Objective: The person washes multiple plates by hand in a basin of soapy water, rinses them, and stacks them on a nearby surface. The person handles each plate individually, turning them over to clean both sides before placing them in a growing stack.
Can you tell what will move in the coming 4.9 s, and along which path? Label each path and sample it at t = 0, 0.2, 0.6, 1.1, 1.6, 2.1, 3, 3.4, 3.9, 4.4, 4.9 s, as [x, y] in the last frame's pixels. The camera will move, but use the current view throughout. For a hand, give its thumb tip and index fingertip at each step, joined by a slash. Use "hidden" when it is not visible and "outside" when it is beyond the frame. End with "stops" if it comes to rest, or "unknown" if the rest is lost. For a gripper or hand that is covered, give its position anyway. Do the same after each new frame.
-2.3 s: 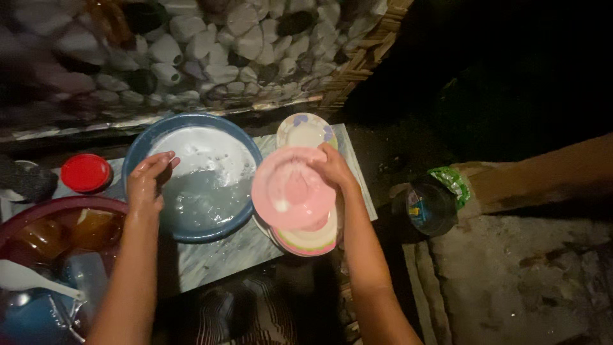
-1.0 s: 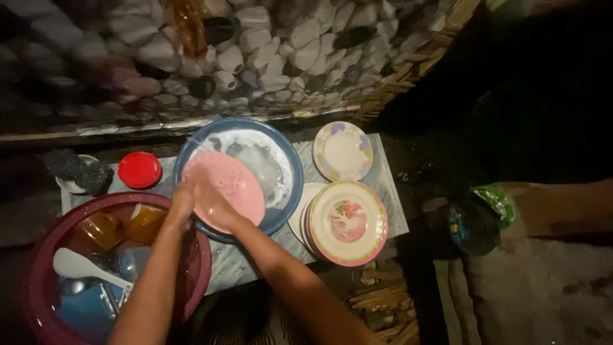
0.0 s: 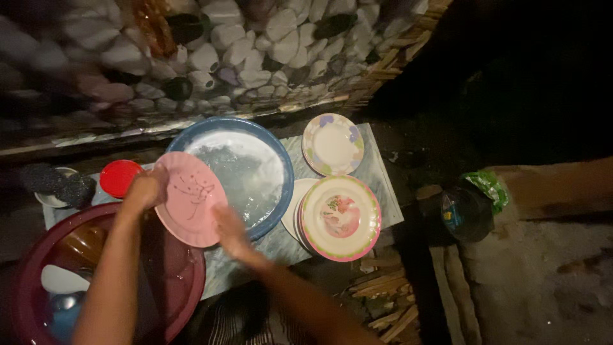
pink plastic plate: [190, 199] [196, 196] [211, 202] [216, 185] [200, 194] [210, 182] [195, 188] [211, 189] [189, 186] [240, 154] [360, 148]
left hand: [163, 177]/[161, 170] [165, 176]/[163, 179] [192, 181]/[191, 188] [170, 180]/[181, 176] [191, 196]/[192, 173] [186, 191]/[187, 183] [189, 199]/[185, 174] [204, 201]/[205, 175] [189, 204]/[183, 172] [262, 190]/[261, 177] [312, 197]/[313, 183]
right hand: [215, 223]/[209, 207] [232, 191]/[243, 176] [211, 188]/[204, 176] [265, 173]/[259, 168] [237, 174]/[220, 176] [235, 134]/[241, 153] [219, 183]/[208, 178] [210, 147]/[202, 135] [245, 182]/[232, 182] [250, 169]/[262, 146] [390, 158]/[394, 155]

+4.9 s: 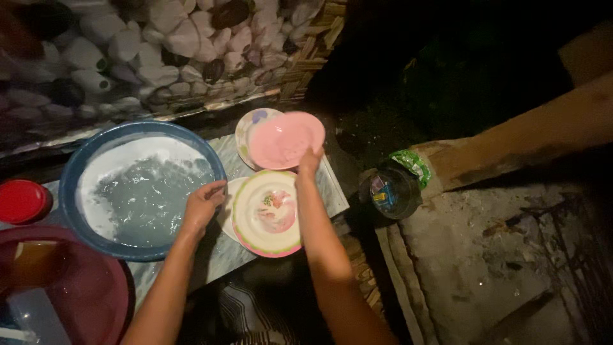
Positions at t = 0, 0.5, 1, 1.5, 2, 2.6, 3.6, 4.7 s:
pink plastic plate: [286, 140] [263, 136] stops
cream plate with green and pink rim: [271, 213] [271, 213] [266, 206] [189, 171] [139, 204] [96, 210] [86, 205] [105, 223]
left hand: [223, 198]/[224, 183] [214, 187]/[215, 179] [185, 192]/[188, 184] [115, 209]/[119, 201] [43, 248]/[48, 236] [35, 226]/[53, 213] [66, 217]/[78, 220] [46, 222]/[62, 237]
right hand: [310, 148]/[315, 145] [286, 161]/[285, 163] [278, 180]/[285, 166] [213, 153]/[214, 143] [169, 179]/[173, 174] [138, 190]/[140, 189] [103, 243]/[86, 237] [64, 215]/[62, 187]

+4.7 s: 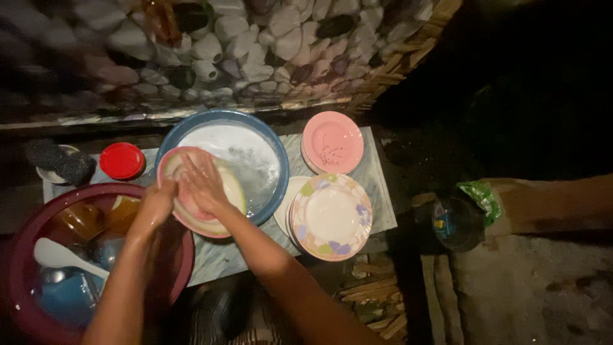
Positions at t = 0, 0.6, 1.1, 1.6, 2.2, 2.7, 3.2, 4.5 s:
cream plate with green and pink rim: [201, 192] [198, 193] [218, 162] [187, 179] [210, 183] [206, 184] [193, 181] [211, 182]
left hand: [171, 181]/[176, 196] [172, 170]/[173, 177] [172, 165]/[178, 165] [168, 180]/[172, 168] [193, 203]/[199, 180] [190, 183]/[194, 180] [176, 174]/[181, 165] [170, 176]/[185, 176]
right hand: [185, 178]/[188, 155] [226, 174]/[208, 177] [250, 160]/[250, 155] [260, 169]/[251, 165] [225, 130]/[221, 136] [232, 124]/[225, 141] [240, 161]/[223, 163] [236, 164]/[235, 156]

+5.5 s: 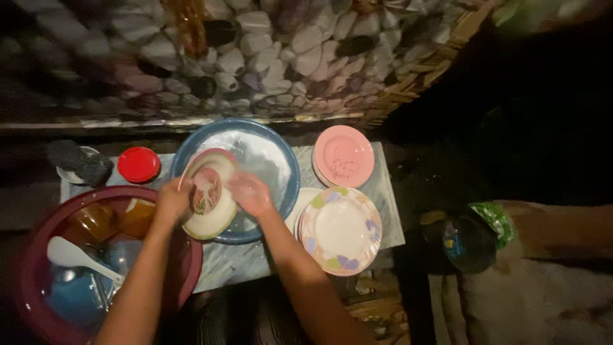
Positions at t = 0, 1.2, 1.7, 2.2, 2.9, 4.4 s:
cream plate with green and pink rim: [209, 194] [354, 156] [345, 150] stops
white plate with floral rim: [341, 230] [341, 230] [347, 231] [311, 170] [218, 192] [201, 185]
left hand: [190, 180]/[191, 181] [234, 164]/[235, 155] [236, 168]/[238, 161] [196, 177]/[205, 172] [182, 194]/[175, 187] [189, 171]/[200, 174]
right hand: [243, 175]/[234, 172] [373, 170]/[369, 171] [361, 206]/[367, 191] [339, 163]/[351, 151] [250, 178]/[254, 173] [209, 195]/[202, 179]

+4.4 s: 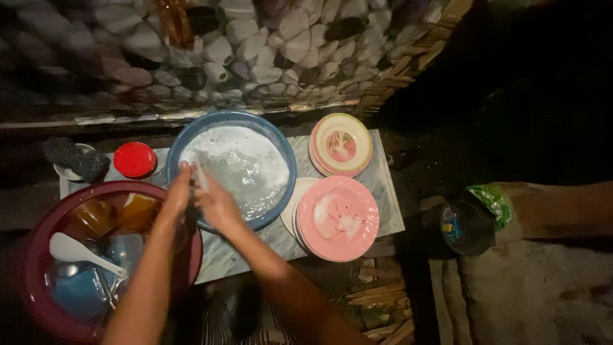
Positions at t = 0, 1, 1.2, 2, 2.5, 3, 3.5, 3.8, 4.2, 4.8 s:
white plate with floral rim: [198, 182] [194, 184] [206, 178] [199, 179] [208, 173] [275, 150] [353, 150] [344, 144] stops
left hand: [186, 168]/[198, 172] [189, 196]/[190, 176] [195, 194]/[198, 177] [177, 190]/[178, 179] [205, 170]/[208, 160] [265, 206]/[265, 181] [257, 187]/[254, 171] [250, 186]/[246, 172] [240, 188]/[238, 176] [232, 188]/[232, 178]
right hand: [206, 191]/[199, 176] [191, 188]/[169, 184] [183, 162]/[178, 162] [258, 168]/[251, 174] [201, 169]/[200, 161] [302, 147]/[309, 128] [372, 166]/[376, 158] [352, 175]/[358, 170] [348, 174]/[350, 179] [348, 190]/[352, 179]

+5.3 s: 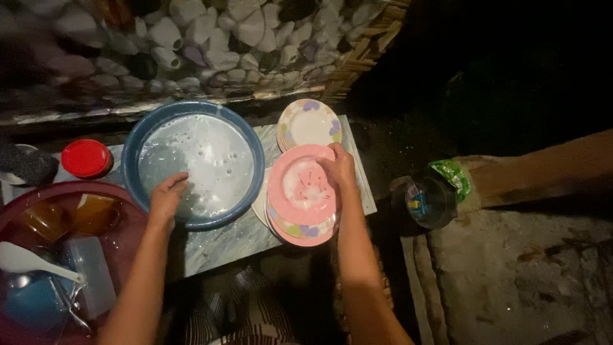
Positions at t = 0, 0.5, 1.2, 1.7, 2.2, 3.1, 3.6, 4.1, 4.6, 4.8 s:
pink plastic plate: [304, 184] [231, 155] [172, 186] [151, 173] [168, 191] [152, 178] [169, 168] [167, 183] [164, 180] [167, 166]
left hand: [185, 184]/[188, 176] [153, 187]/[157, 183] [134, 183]/[149, 184] [115, 162]/[129, 172] [144, 172]/[155, 177] [136, 184]/[139, 172] [147, 177]/[150, 165] [143, 183]/[145, 177] [163, 171]/[160, 151] [160, 156]/[158, 137]
right hand: [319, 161]/[328, 151] [254, 142]/[253, 138] [206, 172]/[203, 166] [164, 209]/[157, 201] [181, 181]/[176, 174] [223, 163]/[212, 162] [190, 118]/[191, 131] [212, 147]/[212, 150] [160, 175]/[159, 166] [177, 193]/[179, 159]

